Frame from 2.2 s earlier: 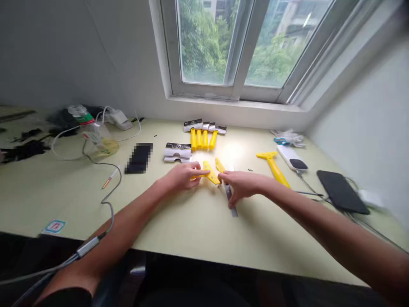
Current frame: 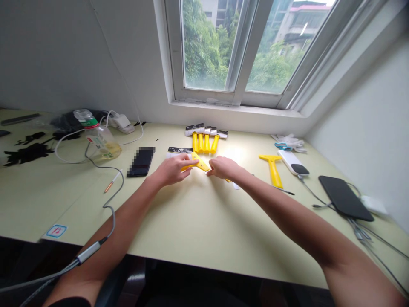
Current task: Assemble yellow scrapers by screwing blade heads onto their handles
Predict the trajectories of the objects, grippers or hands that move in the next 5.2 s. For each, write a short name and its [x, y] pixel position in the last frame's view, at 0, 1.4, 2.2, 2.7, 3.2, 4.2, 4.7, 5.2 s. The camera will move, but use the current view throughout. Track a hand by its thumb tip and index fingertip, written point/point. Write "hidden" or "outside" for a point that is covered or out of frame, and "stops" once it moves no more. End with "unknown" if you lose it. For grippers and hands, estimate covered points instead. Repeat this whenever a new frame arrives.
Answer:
yellow scraper handle without blade: [196, 164] [209, 171] [214, 177] [216, 179] [213, 180] [212, 179] [214, 174] [211, 177]
purple-handled screwdriver: [279, 188] [249, 180] [248, 184] [246, 185] [269, 187] [318, 191] [263, 188] [253, 187]
left hand: [188, 169]/[199, 164] [200, 177]/[211, 171] [208, 184]/[216, 177] [209, 186]/[216, 182] [208, 187]/[216, 183] [206, 186]/[214, 182] [208, 183]/[215, 175] [207, 182]/[214, 175]
right hand: [207, 176]/[213, 174] [221, 171]/[214, 175] [218, 172]/[221, 177] [214, 176]/[222, 178] [218, 174]/[220, 177] [255, 175]/[256, 178] [228, 178]/[224, 171] [222, 180]/[219, 178]

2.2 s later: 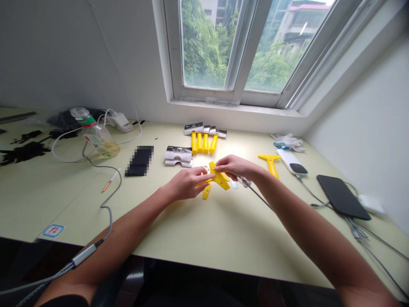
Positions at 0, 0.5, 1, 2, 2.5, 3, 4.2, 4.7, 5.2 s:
yellow scraper handle without blade: [213, 176] [215, 179] [212, 179] [211, 178] [213, 173] [210, 176] [209, 174] [201, 166] [193, 157]
purple-handled screwdriver: [247, 183] [245, 184] [268, 186] [317, 191] [262, 187] [252, 186] hidden hidden [273, 196]
left hand: [207, 183]/[215, 177] [208, 185]/[215, 181] [207, 186]/[215, 182] [206, 185]/[214, 181] [208, 182]/[214, 175] [206, 181]/[213, 174] [205, 183]/[210, 177] [199, 172]/[202, 167] [193, 164]/[195, 157]
right hand: [217, 171]/[220, 176] [213, 175]/[221, 177] [217, 173]/[219, 176] [254, 175]/[255, 177] [227, 177]/[223, 170] [221, 180]/[218, 177] [233, 174]/[228, 172] [249, 173]/[247, 172] [207, 200]/[202, 180]

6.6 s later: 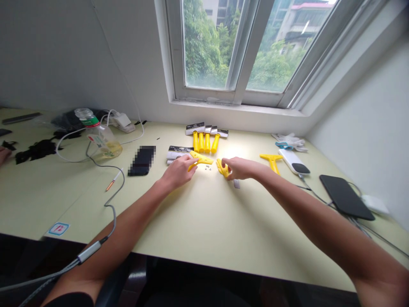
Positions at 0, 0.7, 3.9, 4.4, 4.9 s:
yellow scraper handle without blade: [198, 160] [200, 160] [280, 170] stops
purple-handled screwdriver: [294, 185] [366, 210] [268, 202] stops
yellow scraper with blade: [215, 143] [215, 143] [215, 143] [223, 142] [234, 138]
cardboard scraper sleeve: [222, 133] [222, 133] [222, 133] [224, 131] [233, 120]
right hand: [229, 179]/[224, 169] [276, 179]/[277, 178] [220, 148]/[222, 153] [219, 143]/[223, 147] [232, 149]/[237, 151]

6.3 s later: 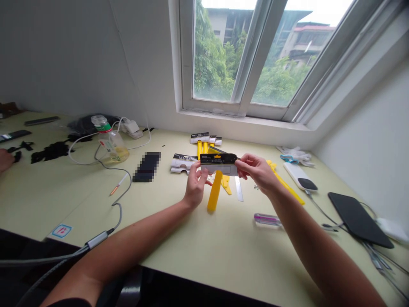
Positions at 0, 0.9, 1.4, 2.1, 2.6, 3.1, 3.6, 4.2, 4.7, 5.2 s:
purple-handled screwdriver: [275, 222] [275, 222] [275, 222] [275, 222] [275, 222] [275, 222] [275, 222] [275, 222] [271, 224] [294, 164]
yellow scraper with blade: [217, 183] [232, 182] [252, 159] [238, 176] [284, 142] [269, 149] [245, 163] [206, 178] [202, 174] [220, 202]
cardboard scraper sleeve: [219, 164] [232, 181] [236, 188] [240, 191] [234, 191] [187, 160] stops
left hand: [207, 169]/[204, 164] [220, 194]/[228, 192] [225, 207]/[236, 202] [224, 209]/[239, 208] [219, 191]/[222, 190] [176, 157]/[179, 156] [175, 152]/[178, 151] [211, 173]/[215, 171] [205, 172]/[210, 163] [209, 204]/[224, 203]
right hand: [235, 161]/[241, 167] [246, 157]/[250, 163] [281, 138]/[281, 143] [263, 159]/[264, 157] [332, 132]/[327, 136] [305, 131]/[300, 137] [266, 142]/[266, 147] [251, 199]/[250, 193] [264, 224]/[258, 224] [317, 139]/[327, 139]

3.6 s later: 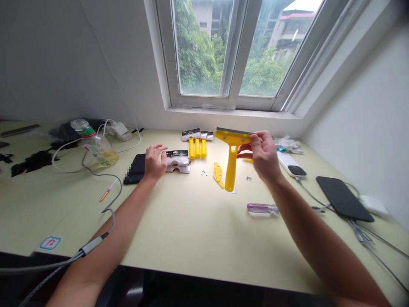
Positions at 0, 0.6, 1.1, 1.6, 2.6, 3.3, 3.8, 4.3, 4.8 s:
purple-handled screwdriver: [271, 210] [271, 210] [262, 212] [270, 152] [234, 160] [229, 155] [229, 153] [223, 155] [226, 156]
yellow scraper with blade: [233, 155] [197, 174] [193, 171] [213, 196] [212, 197] stops
left hand: [165, 151]/[168, 150] [201, 168]/[206, 166] [196, 168]/[200, 159] [202, 199]/[217, 197] [204, 201]/[217, 200] [207, 202]/[217, 202] [214, 196]/[220, 183] [220, 187]/[217, 188] [219, 186]/[222, 189]
right hand: [251, 133]/[252, 138] [243, 190]/[242, 185] [257, 213]/[251, 213] [296, 125]/[305, 124] [245, 125]/[246, 139] [231, 140]/[235, 141] [225, 139]/[228, 126] [226, 139]/[219, 127] [229, 139]/[224, 129]

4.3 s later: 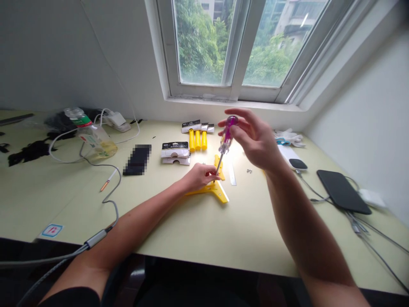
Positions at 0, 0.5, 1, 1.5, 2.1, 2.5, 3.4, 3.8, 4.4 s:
right hand: [229, 128]/[222, 116] [231, 129]/[226, 118] [234, 127]/[228, 115] [235, 127]/[226, 120] [232, 132]/[222, 121] [231, 134]/[221, 124] [234, 128]/[227, 117] [234, 131]/[226, 117] [232, 133]/[229, 116]

